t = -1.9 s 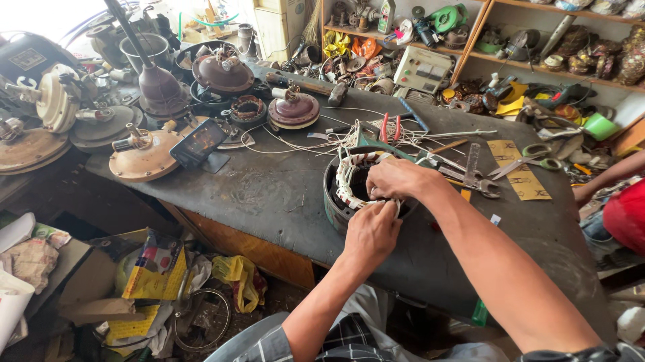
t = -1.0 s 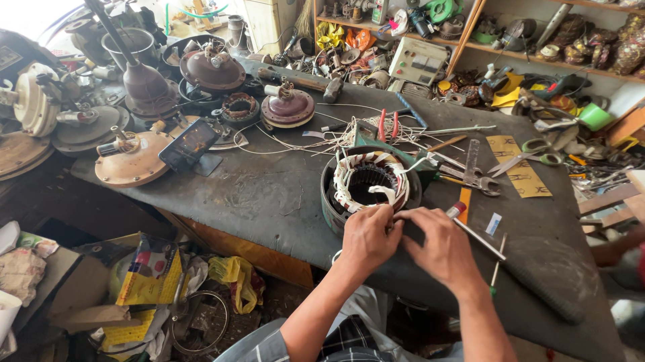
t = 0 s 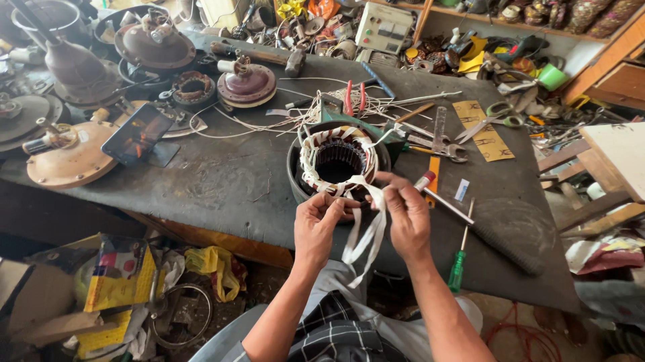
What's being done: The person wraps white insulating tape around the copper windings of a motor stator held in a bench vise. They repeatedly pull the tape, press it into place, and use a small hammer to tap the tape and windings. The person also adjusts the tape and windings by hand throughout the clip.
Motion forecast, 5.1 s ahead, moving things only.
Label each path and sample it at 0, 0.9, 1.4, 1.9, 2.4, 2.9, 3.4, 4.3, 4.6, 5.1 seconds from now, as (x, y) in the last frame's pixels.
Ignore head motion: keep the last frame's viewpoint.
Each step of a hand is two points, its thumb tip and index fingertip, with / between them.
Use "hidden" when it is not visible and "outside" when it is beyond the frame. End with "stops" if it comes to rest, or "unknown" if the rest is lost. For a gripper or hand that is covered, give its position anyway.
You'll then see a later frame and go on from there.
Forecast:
white insulating tape strip: (373, 229) (355, 216) (377, 215) (411, 271) (399, 276) (369, 223) (365, 210) (363, 205) (362, 208) (363, 213)
left hand: (342, 199)/(346, 209) (341, 199)/(343, 213) (333, 202)/(339, 216) (329, 201)/(332, 217) (329, 200)/(332, 216) (324, 189)/(329, 204) (350, 178)/(340, 165) (349, 194)/(345, 163) stops
right hand: (388, 188)/(377, 175) (392, 206)/(396, 187) (401, 247)/(404, 236) outside (509, 297)/(513, 274) (360, 224)/(366, 206) (355, 173)/(355, 157) (354, 176)/(350, 133) (352, 172)/(342, 139) (350, 176)/(343, 155)

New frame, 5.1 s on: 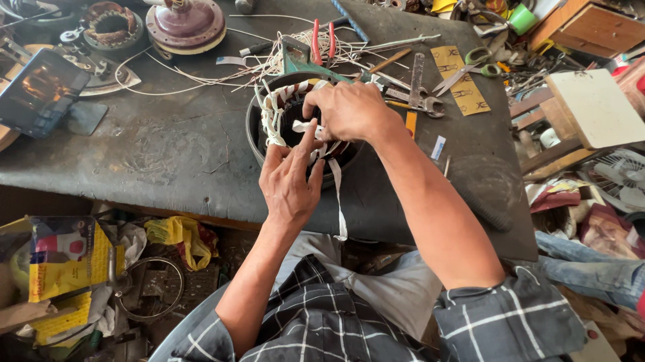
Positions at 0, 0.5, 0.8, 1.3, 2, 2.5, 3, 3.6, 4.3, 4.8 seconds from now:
white insulating tape strip: (337, 179) (339, 189) (337, 197) (396, 239) (366, 230) (368, 238) (365, 234) (369, 240) (378, 222) (376, 222)
left hand: (320, 160)/(313, 119) (334, 182)/(324, 125) (333, 182)/(326, 124) (330, 185)/(328, 124) (333, 182)/(319, 131) (334, 181)/(321, 132) (335, 178)/(330, 140) (333, 176)/(319, 129) (332, 176)/(325, 132) (334, 179)/(322, 127)
right hand: (320, 137)/(312, 113) (360, 153)/(360, 141) (341, 189)/(336, 192) (455, 279)/(449, 279) (352, 187)/(343, 190) (359, 197)/(350, 203) (360, 195)/(351, 202) (363, 183)/(354, 191) (352, 150)/(344, 124) (360, 149)/(357, 129)

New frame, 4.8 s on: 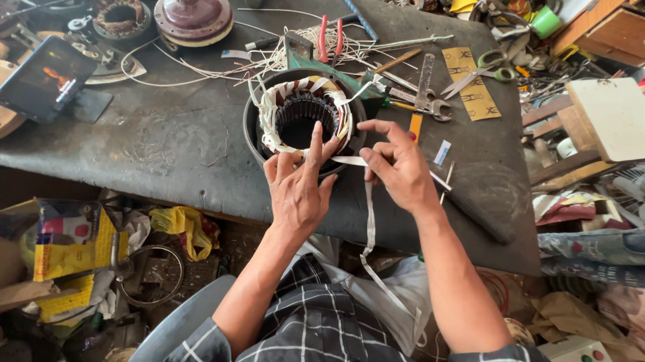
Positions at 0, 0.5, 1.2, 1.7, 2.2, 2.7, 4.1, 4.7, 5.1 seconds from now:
white insulating tape strip: (371, 226) (358, 223) (358, 215) (350, 209) (353, 220) (352, 219) (347, 202) (346, 201) (352, 196)
left hand: (332, 179)/(320, 127) (339, 172)/(300, 118) (339, 164)/(302, 119) (336, 166)/(306, 134) (335, 171)/(310, 140) (334, 172)/(315, 138) (315, 152)/(275, 122) (324, 150)/(276, 109) (316, 161)/(294, 129)
right hand: (359, 151)/(357, 130) (323, 123)/(327, 88) (334, 125)/(361, 67) (335, 134)/(338, 87) (352, 167)/(346, 161) (350, 168)/(351, 155) (318, 112)/(314, 119) (319, 110)/(314, 97) (356, 155)/(360, 133)

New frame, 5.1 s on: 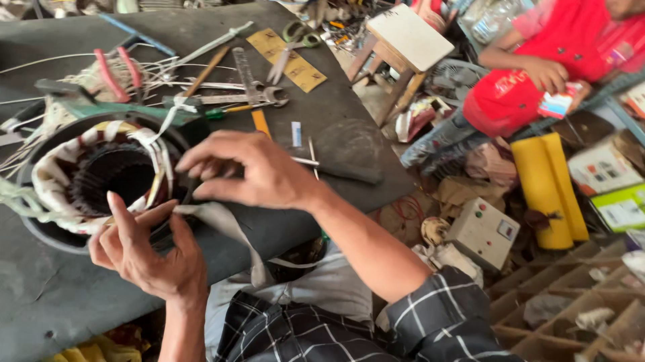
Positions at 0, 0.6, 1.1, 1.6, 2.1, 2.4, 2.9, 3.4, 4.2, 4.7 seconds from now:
white insulating tape strip: (230, 225) (214, 237) (219, 234) (221, 233) (221, 233) (223, 235) (223, 228) stops
small red-headed hammer: (322, 165) (303, 160) (245, 152) (201, 127) (196, 118) (188, 118) (188, 108) (203, 137) (193, 141) (213, 148)
left hand: (169, 213)/(109, 200) (191, 226)/(185, 210) (208, 227)/(207, 218) (215, 231)/(216, 226) (219, 237)/(220, 229) (219, 240)/(222, 230) (229, 239)/(229, 227) (231, 240)/(229, 229) (232, 246)/(230, 231) (235, 246)/(233, 232)
right hand: (202, 189)/(192, 165) (302, 158)/(287, 146) (252, 165)/(207, 141) (205, 144)/(151, 137) (197, 143)/(158, 132) (192, 134)/(150, 125) (214, 134)/(180, 137) (212, 147)/(176, 144) (205, 154)/(163, 147) (228, 156)/(190, 150)

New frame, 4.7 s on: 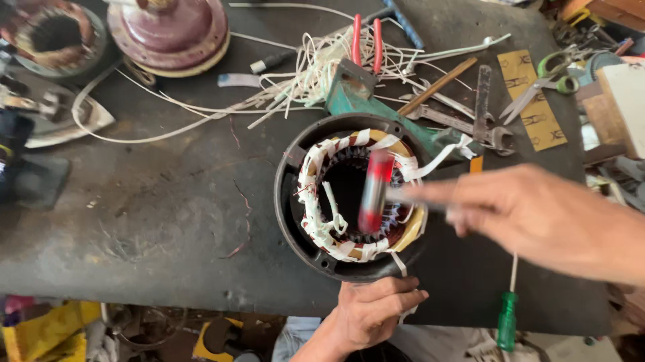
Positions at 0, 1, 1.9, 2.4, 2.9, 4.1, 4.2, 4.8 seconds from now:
white insulating tape strip: (403, 271) (403, 270) (408, 293) (429, 297) (424, 283) (429, 281) (430, 276) (426, 285)
small red-headed hammer: (459, 204) (469, 201) (548, 215) (562, 280) stops
left hand: (406, 301)/(424, 296) (408, 298)/(422, 295) (405, 282)/(422, 279) (419, 257)/(451, 250) (421, 223)/(451, 200) (406, 269)/(445, 237) (397, 259)/(435, 228) (392, 245)/(397, 239)
right hand: (461, 215)/(417, 183) (478, 215)/(410, 178) (530, 224)/(521, 183) (453, 269)/(466, 222) (403, 222)/(408, 198) (404, 245)/(404, 241) (404, 248)/(405, 243) (417, 216)/(419, 212)

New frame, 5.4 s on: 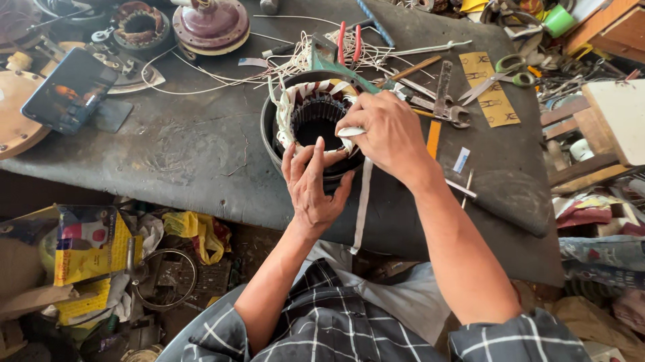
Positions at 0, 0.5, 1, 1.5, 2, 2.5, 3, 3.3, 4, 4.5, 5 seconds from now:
white insulating tape strip: (365, 181) (375, 192) (374, 195) (371, 200) (364, 180) (361, 179) (367, 183) (392, 193) (464, 274) (472, 263) (403, 271)
left hand: (347, 170)/(318, 138) (346, 170)/(328, 129) (348, 161)/(335, 133) (350, 153)/(331, 124) (342, 160)/(323, 135) (340, 166)/(320, 146) (346, 153)/(306, 117) (344, 159)/(321, 121) (357, 177)/(368, 156) (359, 189)/(368, 164) (368, 196)/(369, 170)
right hand: (347, 133)/(342, 128) (355, 166)/(352, 161) (356, 164)/(355, 157) (359, 139)/(358, 132) (348, 134)/(338, 134) (344, 141)/(338, 140) (350, 135)/(343, 126) (380, 202)/(378, 174) (580, 357)/(581, 347) (598, 331)/(598, 324) (477, 244)/(482, 236)

